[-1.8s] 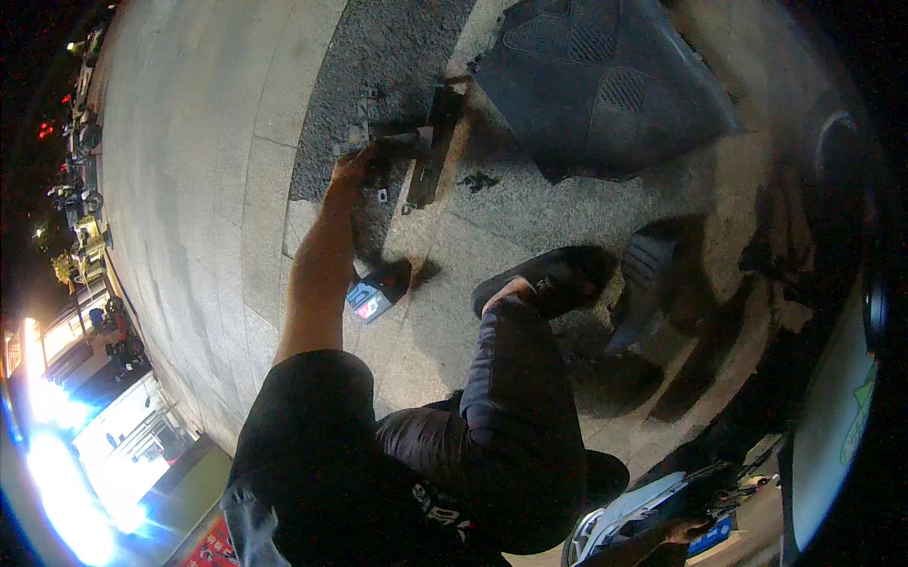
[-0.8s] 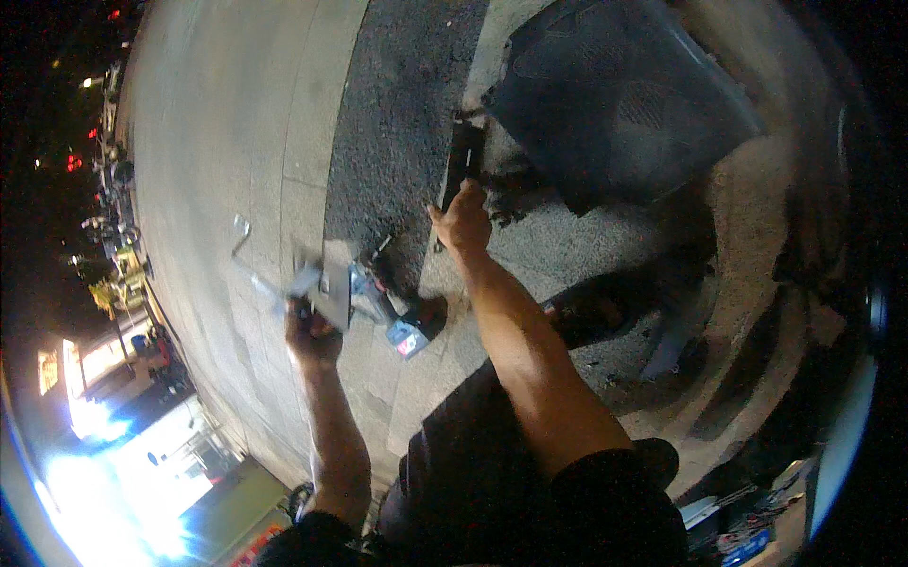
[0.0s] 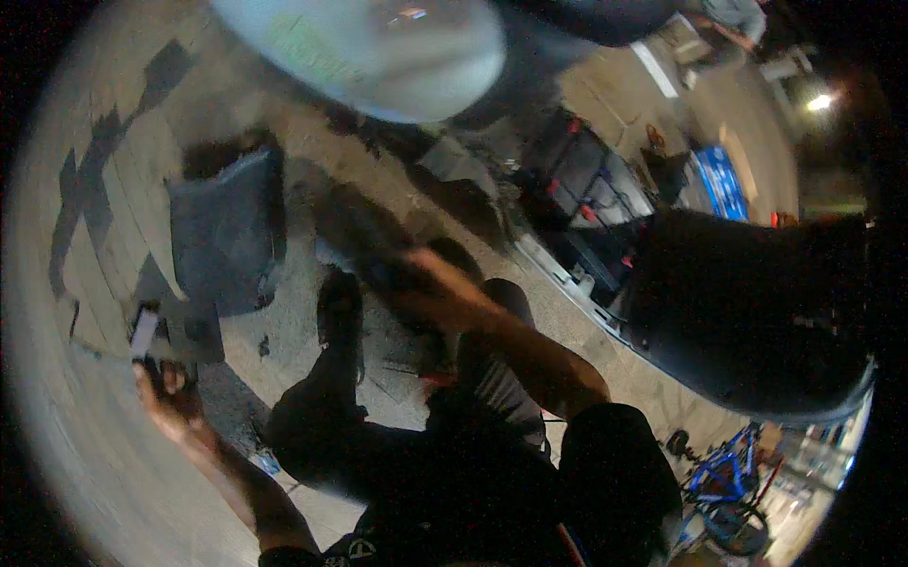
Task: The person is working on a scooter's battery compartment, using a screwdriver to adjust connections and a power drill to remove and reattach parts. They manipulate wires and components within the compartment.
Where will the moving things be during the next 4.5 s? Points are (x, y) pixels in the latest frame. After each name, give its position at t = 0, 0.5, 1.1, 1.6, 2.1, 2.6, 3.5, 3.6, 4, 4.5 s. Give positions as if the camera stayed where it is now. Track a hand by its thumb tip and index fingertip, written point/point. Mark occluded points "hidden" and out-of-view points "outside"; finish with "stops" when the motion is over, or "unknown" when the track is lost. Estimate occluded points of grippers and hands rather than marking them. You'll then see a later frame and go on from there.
long black metal retaining bar: (380, 266) (590, 285) (648, 295) (649, 283) (636, 227) (645, 230) (654, 238) (648, 247) (643, 252) (653, 246)
cross-shaped metal bracket with bent arm: (139, 340) (380, 222) (463, 233) (491, 263) (502, 290) (495, 299) (422, 308) (429, 293) hidden hidden
flat slotted metal plate: (184, 332) (424, 229) (471, 267) (489, 293) (502, 264) (497, 275) (416, 330) (434, 318) hidden hidden
left hand: (137, 366)/(148, 358) (361, 240)/(357, 236) (469, 244)/(461, 257) (473, 287)/(453, 290) (492, 304)/(472, 300) (477, 310)/(455, 309) (412, 309)/(406, 293) (426, 299)/(421, 281) (419, 294)/(410, 284) (614, 175)/(616, 164)
right hand: (413, 299)/(397, 266) (586, 305)/(597, 285) (642, 307)/(643, 290) (641, 309)/(643, 295) (611, 239)/(628, 238) (619, 251)/(635, 247) (645, 274)/(654, 259) (641, 286)/(654, 270) (625, 294)/(631, 282) (633, 289)/(639, 277)

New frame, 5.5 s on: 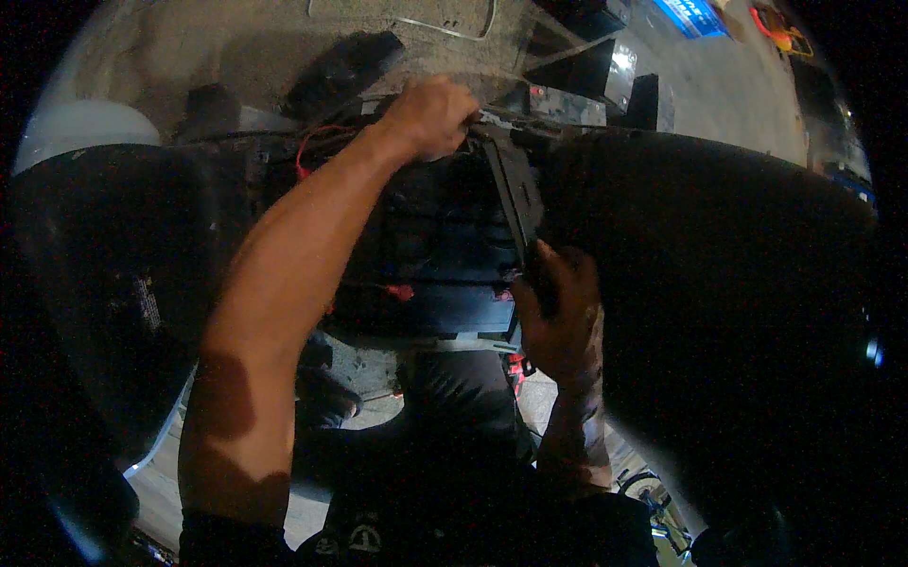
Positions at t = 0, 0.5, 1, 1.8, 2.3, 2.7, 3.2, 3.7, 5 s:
long black metal retaining bar: (519, 213) (496, 215) (469, 224) (459, 245) (466, 245) (462, 260) (460, 233) stops
cross-shaped metal bracket with bent arm: hidden hidden hidden hidden hidden hidden hidden (353, 271) (245, 413)
left hand: (456, 132)/(460, 112) (461, 126)/(469, 110) (465, 122)/(463, 88) (454, 314)/(439, 309) (458, 310)/(446, 299) (393, 341)/(382, 330) (368, 315)/(360, 305) (353, 282)/(345, 277) (258, 430)/(252, 416)
right hand: (524, 287)/(542, 243) (468, 293)/(507, 249) (451, 287)/(478, 251) (472, 263)/(486, 224) (473, 257)/(481, 210) (474, 299)/(465, 241) (494, 295)/(485, 246) (476, 394)/(465, 375) (404, 379)/(388, 352)

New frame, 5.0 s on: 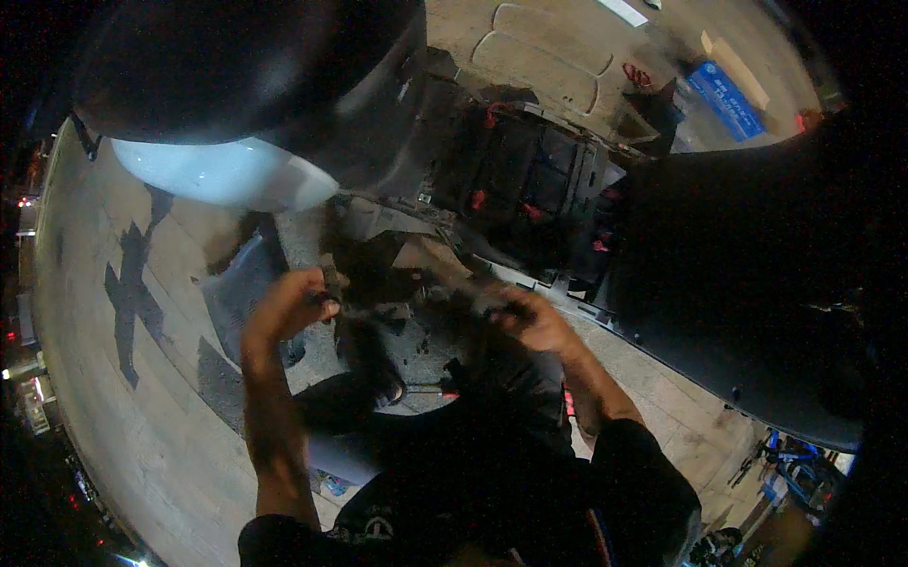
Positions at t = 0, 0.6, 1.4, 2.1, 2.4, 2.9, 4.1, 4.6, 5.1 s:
cross-shaped metal bracket with bent arm: (335, 283) (385, 266) (396, 266) (410, 252) (420, 238) (426, 217) (454, 283) (624, 313) (641, 288)
flat slotted metal plate: (454, 276) (529, 176) (487, 171) (495, 180) (511, 181) (523, 214) (451, 242) (498, 181) (528, 176)
left hand: (335, 307)/(338, 291) (383, 289)/(394, 262) (390, 289)/(397, 267) (406, 260)/(406, 247) (395, 228)/(400, 227) (400, 211)/(422, 210) (447, 275)/(442, 277) (471, 163)/(466, 155) (473, 149)/(474, 142)
right hand: (496, 315)/(489, 289) (577, 219)/(571, 190) (542, 199)/(538, 180) (553, 200)/(549, 181) (568, 210)/(566, 191) (577, 221)/(575, 200) (502, 307)/(485, 276) (618, 342)/(624, 319) (631, 325)/(635, 303)

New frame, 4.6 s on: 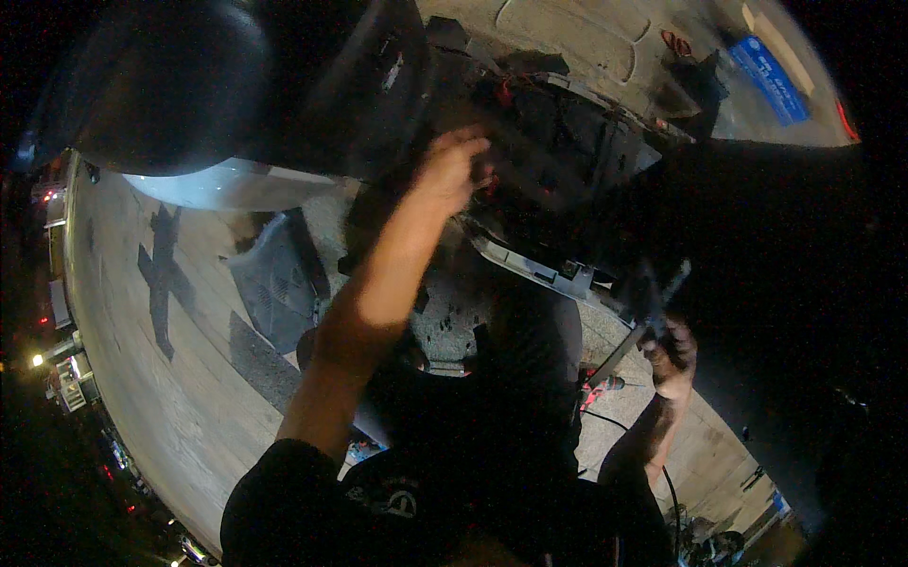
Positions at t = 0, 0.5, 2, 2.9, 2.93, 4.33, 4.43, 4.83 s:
cross-shaped metal bracket with bent arm: (650, 315) (671, 292) (651, 226) (461, 187) (473, 184) (476, 151) stops
flat slotted metal plate: (518, 163) (556, 154) (532, 149) (511, 136) stops
left hand: (488, 144)/(483, 133) (494, 124)/(496, 115) (482, 152)/(505, 116) (469, 181)/(472, 177) (474, 183)/(476, 178) (468, 171)/(469, 168) stops
right hand: (640, 346)/(649, 321) (654, 331)/(663, 306) (636, 264)/(638, 244) (615, 133)/(609, 115) (628, 113)/(624, 97) (536, 131)/(527, 108) (535, 133)/(526, 108) (528, 130)/(521, 110)

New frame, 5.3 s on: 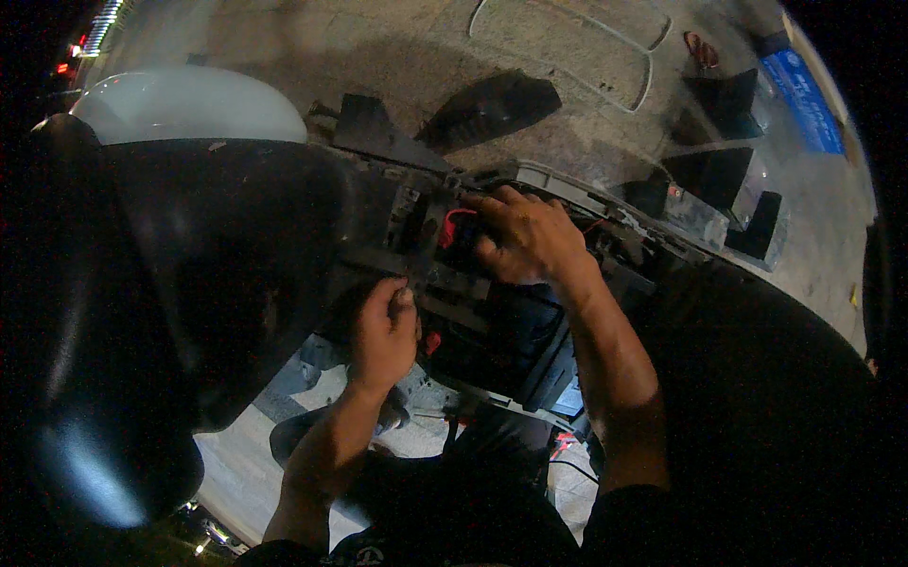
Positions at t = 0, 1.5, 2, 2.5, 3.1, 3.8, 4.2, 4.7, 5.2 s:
cross-shaped metal bracket with bent arm: (418, 269) (456, 306) (435, 363) (397, 379) (392, 381) (382, 382) (381, 393) (394, 388) (414, 374)
flat slotted metal plate: (448, 308) (448, 308) (448, 308) (431, 291) (443, 330) (454, 277) (473, 266) (443, 280) (424, 290)
left hand: (409, 293)/(414, 288) (457, 343)/(464, 328) (434, 397)/(434, 375) (392, 416)/(394, 404) (389, 417)/(394, 408) (372, 417)/(381, 408) (374, 415)/(385, 411) (391, 419)/(388, 408) (404, 409)/(406, 395)
right hand: (491, 244)/(476, 200) (529, 172)/(519, 159) (558, 161)/(562, 145) (501, 280)/(504, 250) (515, 320)/(515, 306) (472, 297)/(481, 276) (555, 275)/(558, 243) (532, 261)/(528, 248) (502, 271)/(499, 240)

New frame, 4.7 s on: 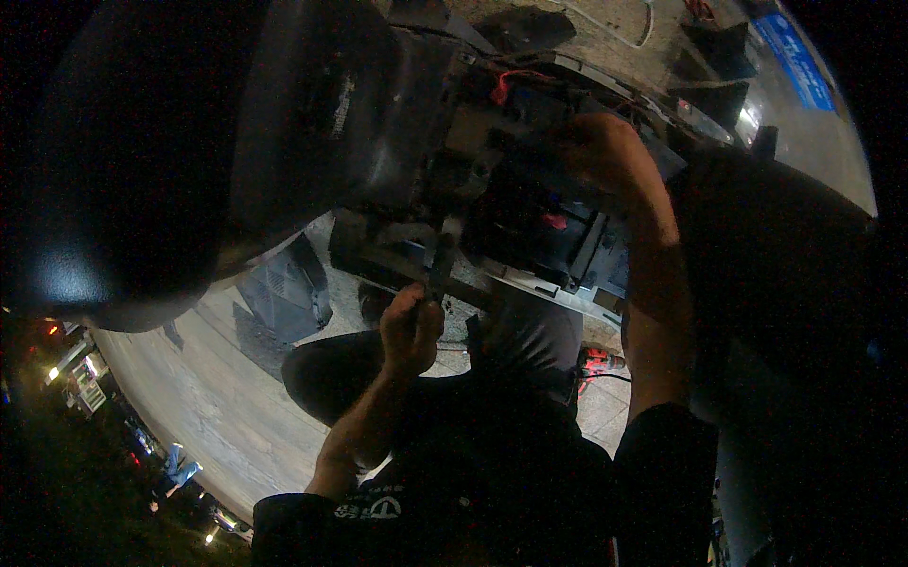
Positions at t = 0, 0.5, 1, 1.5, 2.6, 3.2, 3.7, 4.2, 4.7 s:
cross-shaped metal bracket with bent arm: (440, 269) (460, 255) (485, 153) (474, 128) (465, 145) (469, 139) (473, 132) (471, 137) (484, 128)
flat slotted metal plate: (497, 142) (481, 147) (510, 167) stops
left hand: (435, 309)/(433, 293) (449, 297)/(450, 282) (486, 187)/(481, 173) (474, 152)/(473, 153) (462, 171)/(462, 166) (464, 161)/(457, 155) (466, 148)/(467, 154) (476, 150)/(464, 147) (496, 148)/(472, 133)
right hand: (571, 143)/(565, 135) (545, 149)/(540, 122) (603, 115)/(598, 89) (539, 100)/(525, 77) (525, 123)/(512, 95) (527, 114)/(515, 92) (521, 110)/(511, 87) (530, 94)/(518, 76) (546, 74)/(531, 62)

